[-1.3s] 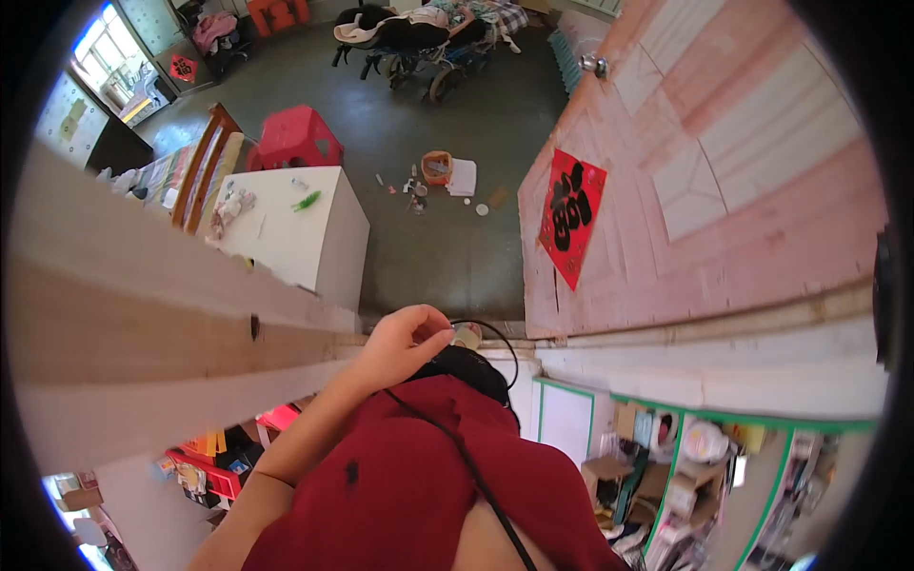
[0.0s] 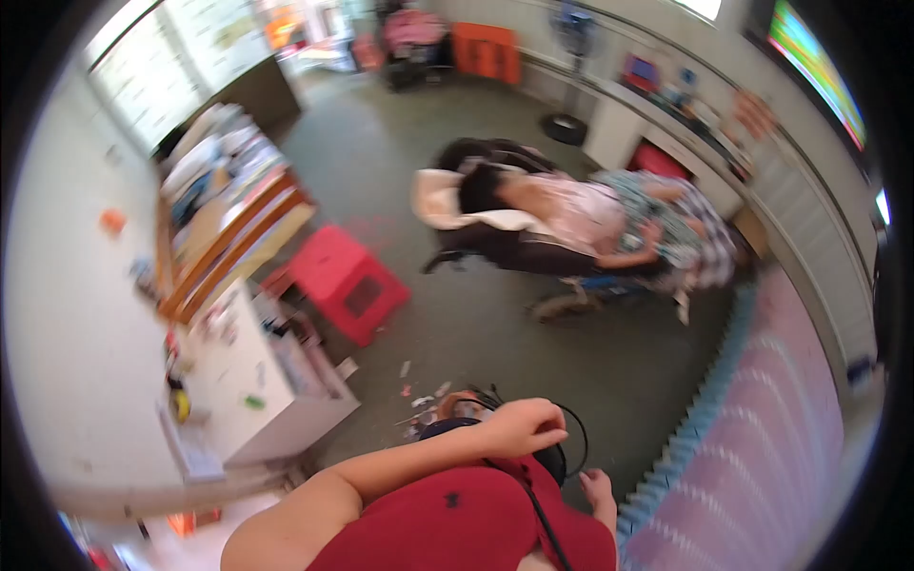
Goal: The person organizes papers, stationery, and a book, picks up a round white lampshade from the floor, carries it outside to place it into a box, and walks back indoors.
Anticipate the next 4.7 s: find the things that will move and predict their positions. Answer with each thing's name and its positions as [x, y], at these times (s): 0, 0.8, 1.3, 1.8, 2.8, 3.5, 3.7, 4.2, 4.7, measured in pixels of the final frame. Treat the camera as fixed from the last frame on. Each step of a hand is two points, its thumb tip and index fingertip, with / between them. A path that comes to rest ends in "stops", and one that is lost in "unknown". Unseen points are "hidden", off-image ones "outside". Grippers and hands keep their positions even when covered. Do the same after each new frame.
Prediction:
left hand: [560, 434]/[559, 425] [769, 305]/[767, 305] [797, 387]/[796, 387] [796, 423]/[795, 423] [767, 394]/[761, 406] [754, 409]/[749, 417] [754, 406]/[749, 413] [769, 398]/[767, 395] [799, 374]/[794, 375]
right hand: [579, 472]/[584, 473] [683, 433]/[678, 444] [671, 452]/[661, 458] [700, 371]/[696, 368] [740, 397]/[730, 407] [751, 420]/[737, 422] [751, 433]/[739, 422] [749, 398]/[731, 415] [772, 385]/[770, 400]

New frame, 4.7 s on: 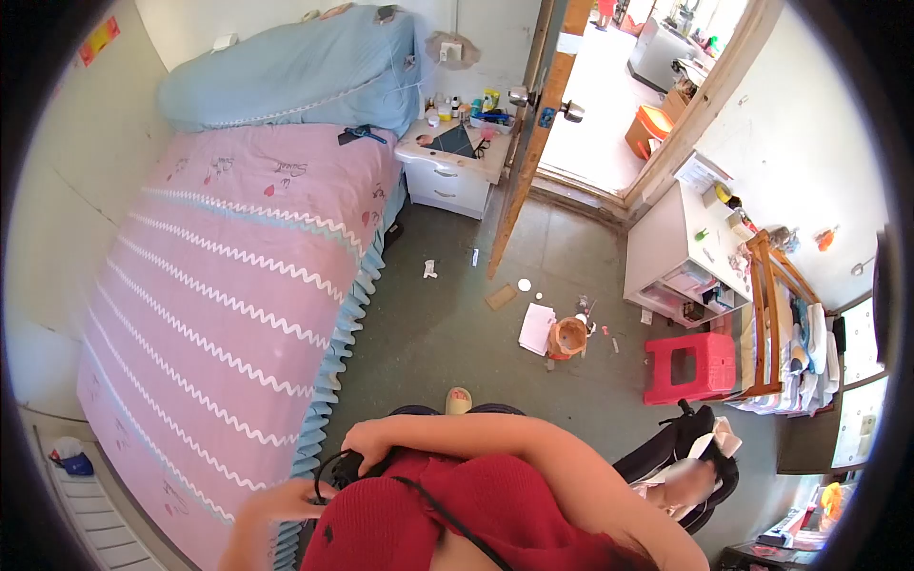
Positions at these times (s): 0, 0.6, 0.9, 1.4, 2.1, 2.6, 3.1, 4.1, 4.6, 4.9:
left hand: [329, 496]/[332, 494] [399, 385]/[402, 383] [373, 359]/[379, 364] [339, 396]/[340, 396] [331, 410]/[328, 410] [363, 337]/[357, 336] [444, 326]/[444, 326] [369, 348]/[370, 340] [367, 329]/[369, 332] [394, 340]/[398, 332]
right hand: [363, 471]/[345, 452] [472, 378]/[462, 371] [478, 368]/[473, 369] [499, 386]/[495, 381] [500, 375]/[498, 375] [528, 432]/[528, 433] [462, 336]/[462, 319] [422, 337]/[412, 329] [394, 330]/[396, 325] [405, 321]/[405, 320]

